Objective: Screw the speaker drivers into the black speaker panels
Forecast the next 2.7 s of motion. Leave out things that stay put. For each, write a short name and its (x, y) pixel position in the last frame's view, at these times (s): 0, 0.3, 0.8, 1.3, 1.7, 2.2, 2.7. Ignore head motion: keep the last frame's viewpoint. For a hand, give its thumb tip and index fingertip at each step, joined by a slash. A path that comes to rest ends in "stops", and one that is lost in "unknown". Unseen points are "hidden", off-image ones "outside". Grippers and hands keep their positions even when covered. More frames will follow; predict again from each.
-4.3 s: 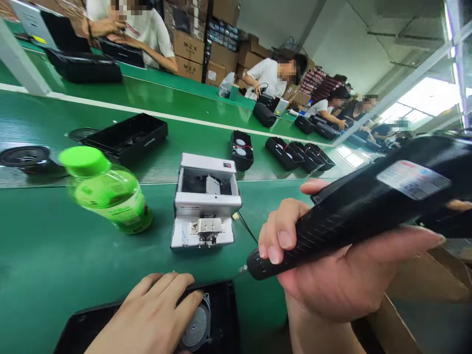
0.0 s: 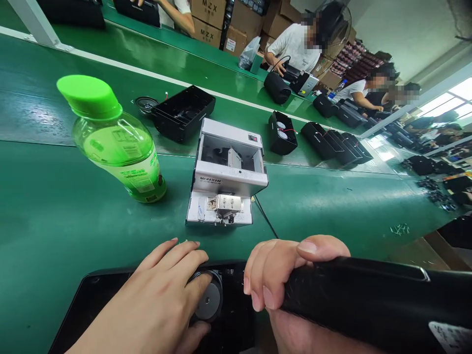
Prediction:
black electric screwdriver: (361, 300) (374, 325) hidden (366, 323) hidden hidden hidden
black speaker panel with two drivers: (159, 310) (159, 313) (163, 310) (164, 308) (169, 300) (170, 300) (160, 319)
left hand: (206, 307)/(207, 284) (203, 306)/(210, 286) (196, 312)/(210, 287) (199, 312)/(211, 286) (198, 315)/(210, 283) (201, 320)/(212, 278) (187, 310)/(209, 291)
right hand: (341, 278)/(297, 254) (338, 294)/(281, 276) unknown

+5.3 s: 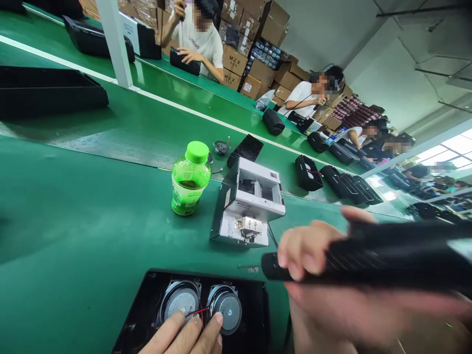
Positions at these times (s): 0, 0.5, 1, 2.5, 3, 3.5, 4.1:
black electric screwdriver: (369, 258) (307, 293) (296, 297) (383, 299) outside hidden hidden
black speaker panel with two drivers: hidden hidden hidden (200, 314) (189, 334) (192, 342) (190, 341)
right hand: outside/(344, 209) (301, 277)/(273, 257) (279, 281)/(253, 269) (471, 320)/(372, 236) outside outside unknown

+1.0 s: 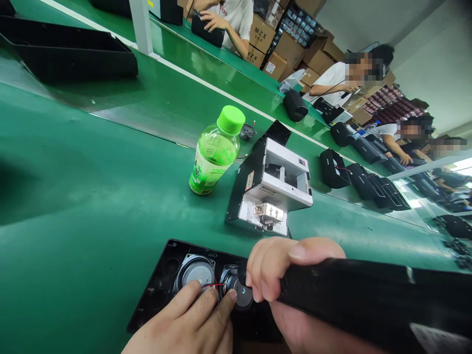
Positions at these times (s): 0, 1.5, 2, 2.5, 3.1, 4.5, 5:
black electric screwdriver: (354, 298) outside outside hidden hidden (422, 274) (362, 250)
black speaker panel with two drivers: hidden (214, 292) (203, 308) (206, 316) (204, 315) (210, 295) (212, 296)

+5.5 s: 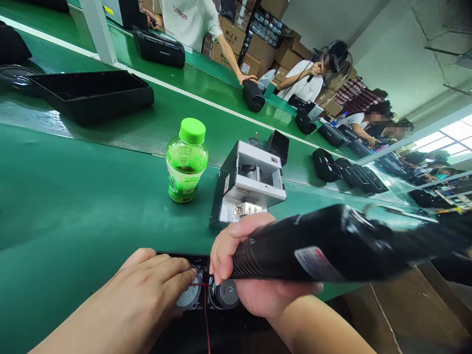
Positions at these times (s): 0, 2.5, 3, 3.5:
black electric screwdriver: (302, 249) (346, 295) (432, 315) (456, 311)
black speaker panel with two drivers: (203, 303) hidden (199, 291) hidden
right hand: (321, 284)/(234, 235) (329, 275)/(302, 254) outside/(371, 264) (461, 293)/(398, 261)

